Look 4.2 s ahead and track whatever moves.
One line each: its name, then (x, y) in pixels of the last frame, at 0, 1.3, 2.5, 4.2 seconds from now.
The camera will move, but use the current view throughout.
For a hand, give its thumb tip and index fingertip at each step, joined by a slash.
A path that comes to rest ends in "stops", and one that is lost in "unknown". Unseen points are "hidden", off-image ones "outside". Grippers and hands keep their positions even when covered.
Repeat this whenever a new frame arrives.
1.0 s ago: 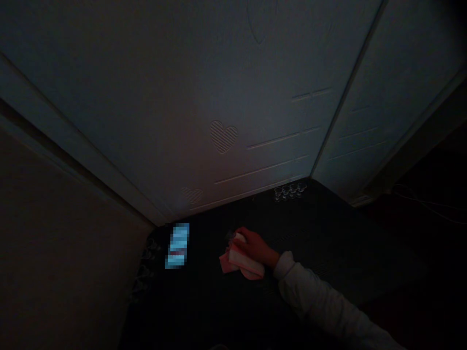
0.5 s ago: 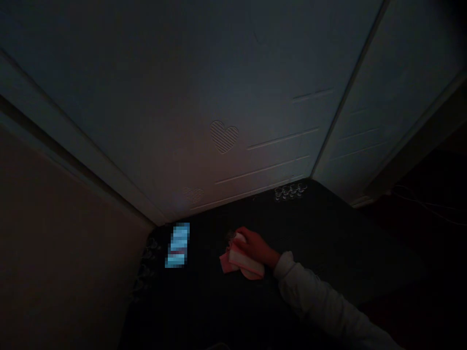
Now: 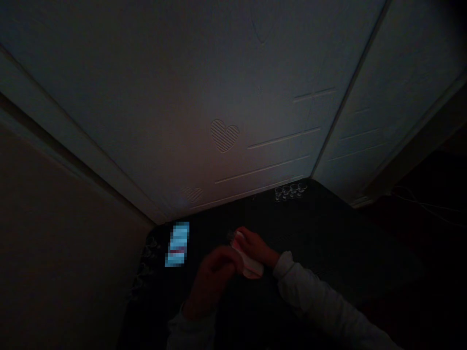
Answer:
pink and white striped cloth: (245, 259) (242, 257) (231, 241) (234, 235)
left hand: (229, 296)/(233, 286) (230, 242)/(228, 235) (218, 236)/(216, 233) unknown
right hand: (237, 238)/(235, 237) (240, 237)/(237, 233) (234, 245)/(234, 224) (254, 227)/(248, 230)

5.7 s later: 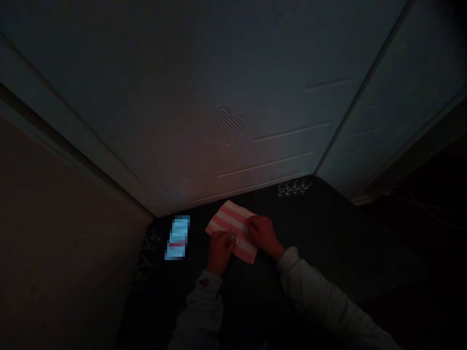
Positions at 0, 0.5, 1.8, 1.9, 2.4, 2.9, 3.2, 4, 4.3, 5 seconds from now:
small clear glass: (233, 240) (223, 237) (229, 234) (229, 234) stops
left hand: (236, 241)/(236, 235) (228, 237)/(228, 231) (222, 236)/(223, 233) (221, 235)/(222, 233) (216, 234)/(214, 225) (211, 230)/(208, 222) (219, 231)/(221, 224) (227, 237)/(227, 225) (224, 234)/(224, 223) (222, 233)/(222, 224)
right hand: (251, 226)/(247, 225) (251, 226)/(247, 225) (238, 239)/(236, 226) (236, 240)/(234, 226) (232, 239)/(230, 235) (235, 242)/(234, 241) (234, 240)/(232, 239) (234, 238)/(232, 234) (235, 239)/(231, 231) (233, 240)/(230, 229)

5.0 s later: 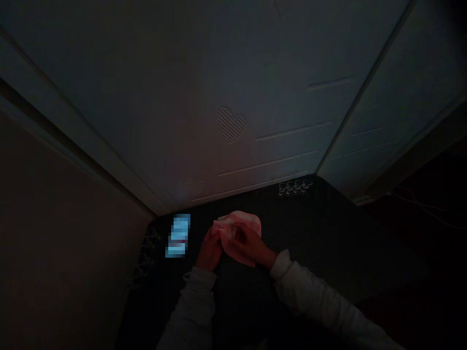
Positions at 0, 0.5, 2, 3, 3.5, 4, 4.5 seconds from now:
left hand: (221, 232)/(222, 223) (219, 231)/(222, 223) (222, 232)/(223, 226) (231, 237)/(230, 226) (228, 235)/(228, 228) (228, 233)/(226, 232) (226, 232)/(226, 227)
right hand: (232, 239)/(230, 228) (231, 239)/(230, 232) (235, 235)/(233, 239) stops

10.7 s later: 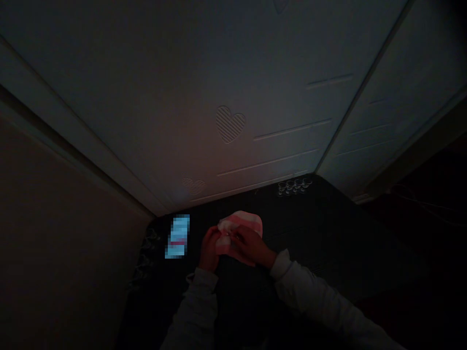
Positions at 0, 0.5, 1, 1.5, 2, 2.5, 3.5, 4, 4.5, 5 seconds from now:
right hand: (233, 237)/(232, 238) (233, 237)/(231, 237) (233, 238)/(232, 238) (233, 238)/(232, 238) (233, 236)/(231, 237) (233, 236)/(229, 236) (234, 234)/(231, 228) (235, 232)/(231, 225) (237, 229)/(236, 231) (235, 230)/(234, 232)

